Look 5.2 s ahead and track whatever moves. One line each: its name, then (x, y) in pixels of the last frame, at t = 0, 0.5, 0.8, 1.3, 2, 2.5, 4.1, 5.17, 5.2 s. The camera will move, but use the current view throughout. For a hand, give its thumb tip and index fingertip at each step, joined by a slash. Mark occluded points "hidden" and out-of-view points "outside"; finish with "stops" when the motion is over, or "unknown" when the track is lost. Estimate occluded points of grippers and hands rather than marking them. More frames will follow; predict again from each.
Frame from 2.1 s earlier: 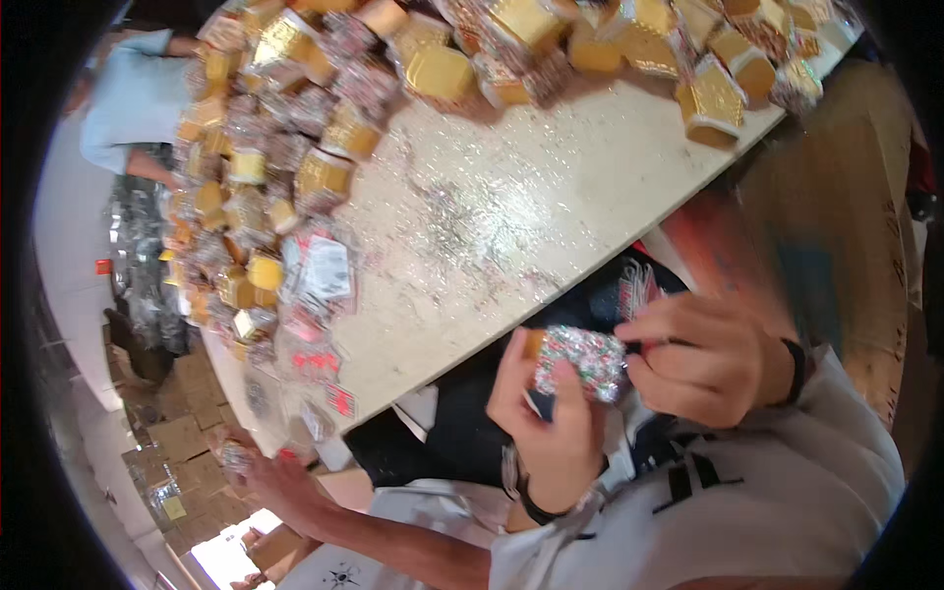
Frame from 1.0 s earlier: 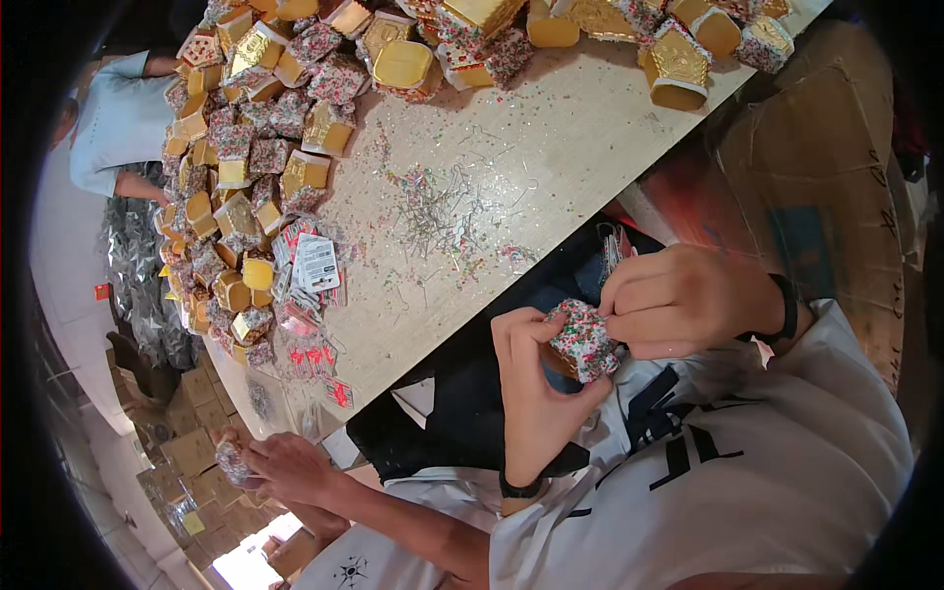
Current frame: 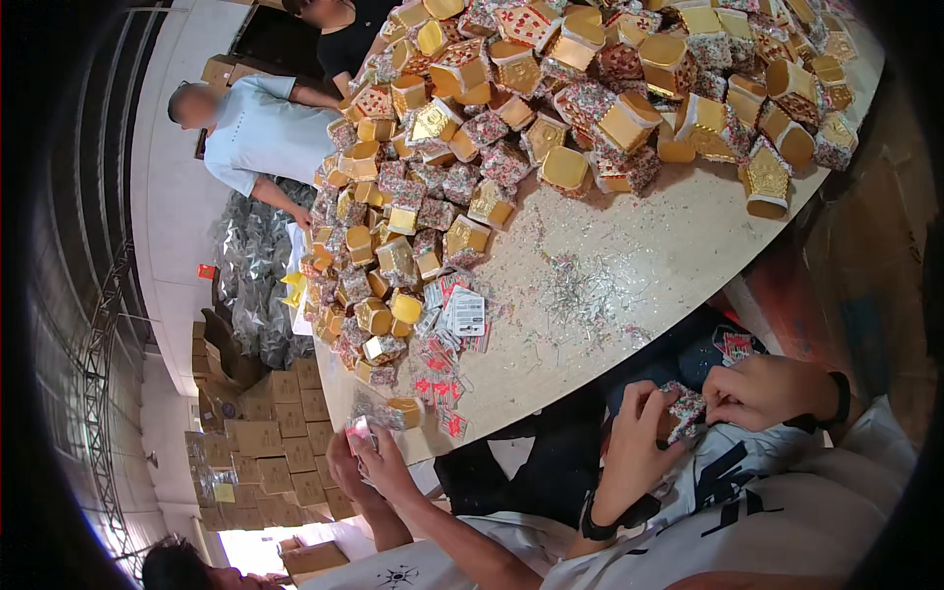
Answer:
gingerbread house ornament with sprinkle roof: (679, 413) (684, 435) (631, 442) (666, 472) (673, 424) hidden (660, 444) stops
bundle of red and white hang tags: (735, 348) (724, 389) (733, 411) (744, 384) (722, 376) (702, 445) hidden hidden hidden
red and white hang tag: hidden hidden (681, 413) (690, 441) (635, 420) (659, 445) (686, 438) (690, 425) (687, 428)
left hand: (683, 437)/(674, 391) (684, 468)/(683, 413) (657, 480)/(619, 405) (662, 508)/(680, 440) (618, 415)/(642, 406) (647, 432)/(681, 429) (681, 422)/(674, 412) (648, 412)/(648, 414) (650, 411)/(650, 413)
right hand: (714, 423)/(714, 406) (709, 437)/(696, 384) (716, 452)/(709, 446) (718, 406)/(698, 412) (746, 361)/(701, 369) (721, 372)/(714, 416) (702, 429)/(699, 416) (685, 402)/(686, 385) (686, 401)/(686, 384)

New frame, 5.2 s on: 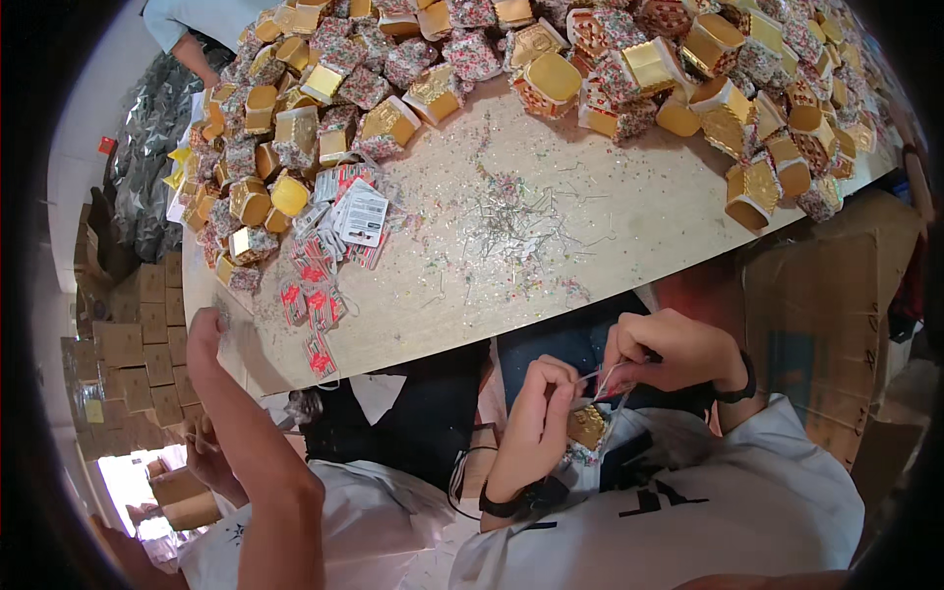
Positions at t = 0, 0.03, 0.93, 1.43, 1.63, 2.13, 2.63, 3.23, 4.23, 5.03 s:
gingerbread house ornament with sprinkle roof: (586, 429) (586, 429) (604, 430) hidden hidden hidden hidden hidden (634, 380) (643, 377)
red and white hang tag: (617, 409) (614, 411) (606, 380) hidden hidden hidden hidden hidden hidden hidden
left hand: (570, 383)/(570, 386) (574, 383)/(575, 386) (613, 395)/(601, 340) (602, 425)/(610, 394) (602, 425)/(617, 396) (592, 397)/(622, 350) (616, 402)/(654, 355) (615, 408)/(642, 390) (651, 340)/(642, 358) (529, 82)/(521, 43)
right hand: (614, 381)/(617, 362) (615, 381)/(617, 362) (640, 370)/(646, 360) (604, 418)/(612, 408) (604, 415)/(611, 402) (606, 394)/(606, 376) (630, 392)/(630, 384) (641, 409)/(646, 408) (665, 362)/(675, 346) (676, 389)/(683, 377)

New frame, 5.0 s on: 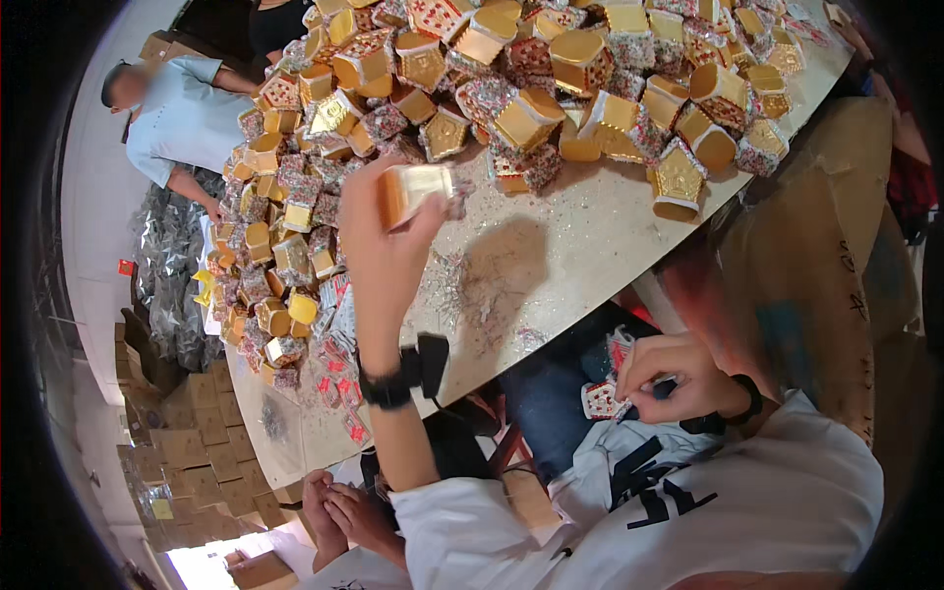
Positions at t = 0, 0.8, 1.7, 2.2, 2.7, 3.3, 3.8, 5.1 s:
gingerbread house ornament with sprinkle roof: (602, 400) hidden hidden hidden (589, 385) stops
gingerbread house ornament with sprinkle roof: (422, 193) (555, 406) (555, 403) (563, 403) (570, 441) (560, 428) (571, 434) (579, 447)
left hand: (417, 194)/(398, 166) (496, 387)/(550, 373) (498, 396)/(543, 378) (519, 384)/(572, 385) (530, 437)/(545, 423) (507, 433)/(553, 413) (526, 425)/(571, 402) (573, 418)/(571, 422)
right hand: (634, 403)/(632, 393) (597, 410)/(596, 407) (603, 401)/(597, 394) (599, 400)/(594, 391) (626, 442)/(609, 433) (591, 431)/(580, 409) (579, 455)/(556, 414) (575, 379)/(571, 372)

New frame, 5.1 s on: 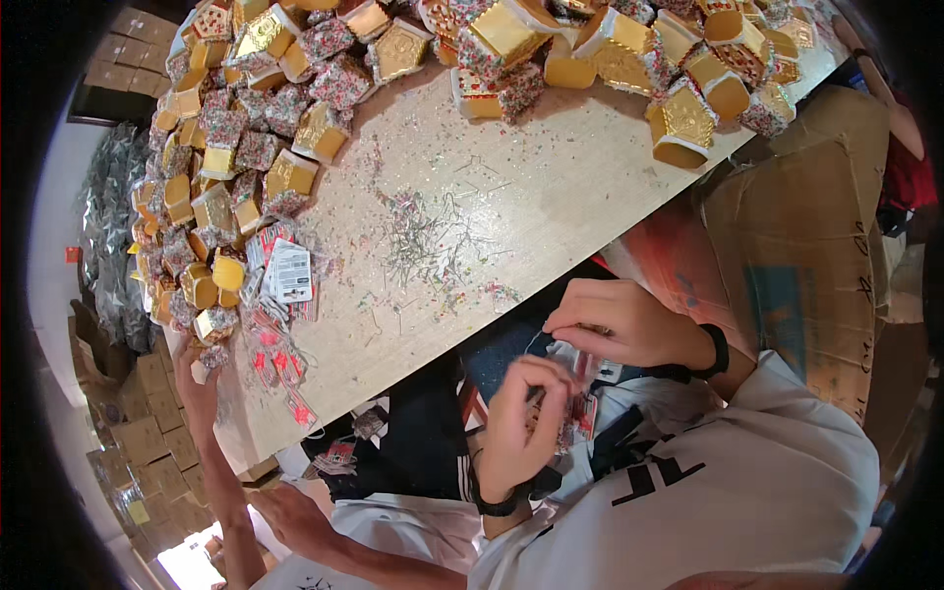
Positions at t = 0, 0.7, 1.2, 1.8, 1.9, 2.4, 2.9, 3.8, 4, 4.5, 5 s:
gingerbread house ornament with sprinkle roof: (569, 417) (573, 398) (575, 384) (580, 398) (578, 402) (583, 398) (588, 394) (564, 403) stops
gingerbread house ornament with sprinkle roof: (504, 35) (504, 35) (504, 35) (504, 35) (504, 35) (504, 35) (504, 35) (504, 35) (478, 32) (535, 392) (531, 396)
red and white hang tag: (581, 375) (580, 379) (552, 352) hidden hidden hidden hidden hidden hidden hidden hidden
left hand: (563, 384)/(560, 388) (578, 412)/(588, 382) (553, 390)/(538, 358) (555, 383)/(552, 386) (558, 388)/(556, 394) (588, 399)/(600, 389) (584, 368)/(583, 359) (544, 65)/(503, 4) (509, 48)/(469, 1) (469, 391)/(512, 348) (477, 390)/(523, 367)
right hand: (564, 338)/(559, 329) (556, 306)/(532, 287) (593, 348)/(577, 356) (586, 375)/(565, 360) (589, 400)/(566, 377) (608, 386)/(599, 386) (605, 364)/(600, 366) (607, 367)/(612, 366) (616, 364)/(620, 362) (628, 388)/(641, 384) (586, 406)/(596, 405)

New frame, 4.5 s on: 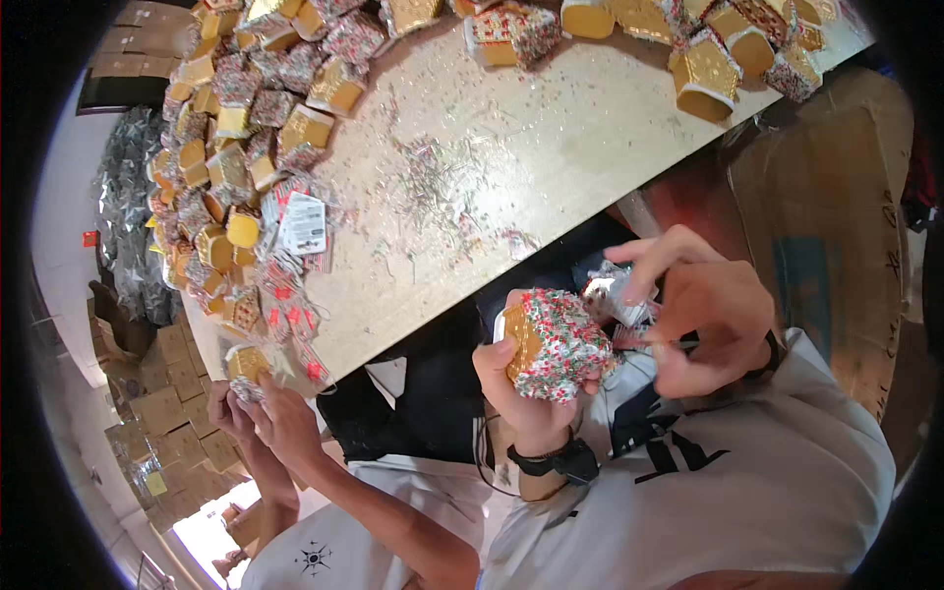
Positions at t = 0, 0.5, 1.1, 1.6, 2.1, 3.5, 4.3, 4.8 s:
gingerbread house ornament with sprinkle roof: (555, 345) (549, 349) (558, 348) (558, 348) (559, 343) (546, 427) (590, 450) hidden
bundle of red and white hang tags: (631, 299) (631, 299) (631, 299) (631, 299) (631, 299) (631, 299) (617, 313) hidden
left hand: (485, 337)/(532, 295) (494, 337)/(542, 317) (507, 342)/(549, 319) (528, 348)/(537, 326) (526, 338)/(540, 318) (530, 437)/(530, 381) (575, 480)/(603, 444) (607, 363)/(580, 328)
right hand: (651, 340)/(664, 335) (606, 357)/(617, 356) (625, 349)/(633, 352) (630, 347)/(647, 339) (624, 348)/(630, 339) (642, 435)/(615, 426) (613, 320)/(615, 289) (609, 291)/(621, 295)

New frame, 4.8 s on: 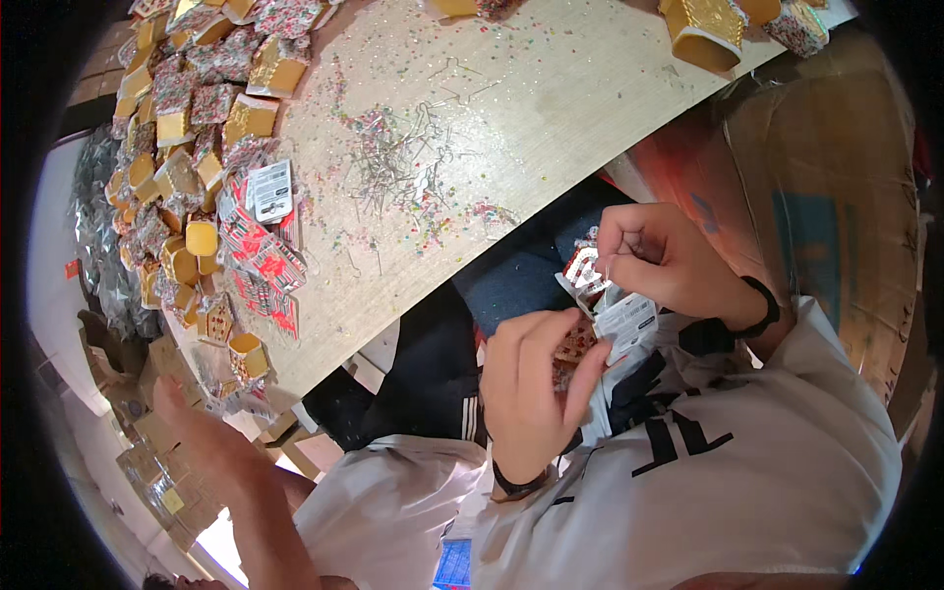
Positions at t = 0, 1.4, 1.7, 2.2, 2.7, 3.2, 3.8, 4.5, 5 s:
gingerbread house ornament with sprinkle roof: hidden (560, 375) (524, 386) (524, 386) hidden hidden (573, 352) (581, 346) (575, 358)
bundle of red and white hang tags: hidden hidden (645, 352) (616, 295) (616, 295) (616, 295) (616, 295) (616, 295) hidden
red and white hang tag: (625, 324) (636, 329) (609, 299) (604, 344) (586, 331) (568, 318) (555, 330) (579, 293) (600, 327)
left hand: (601, 351)/(569, 317) (599, 352)/(600, 337) (630, 380)/(638, 374) (593, 363)/(604, 362) (601, 353)/(577, 314) (529, 312)/(527, 312) (492, 307)/(507, 295) (533, 307)/(505, 250) (558, 328)/(558, 268)
right hand: (598, 271)/(612, 275) (610, 303)/(590, 297) (625, 288)/(598, 275) (529, 220)/(483, 164) (631, 531)/outside (526, 226)/(485, 173) (584, 205)/(566, 199) (609, 157)/(609, 127) (648, 322)/(674, 283)

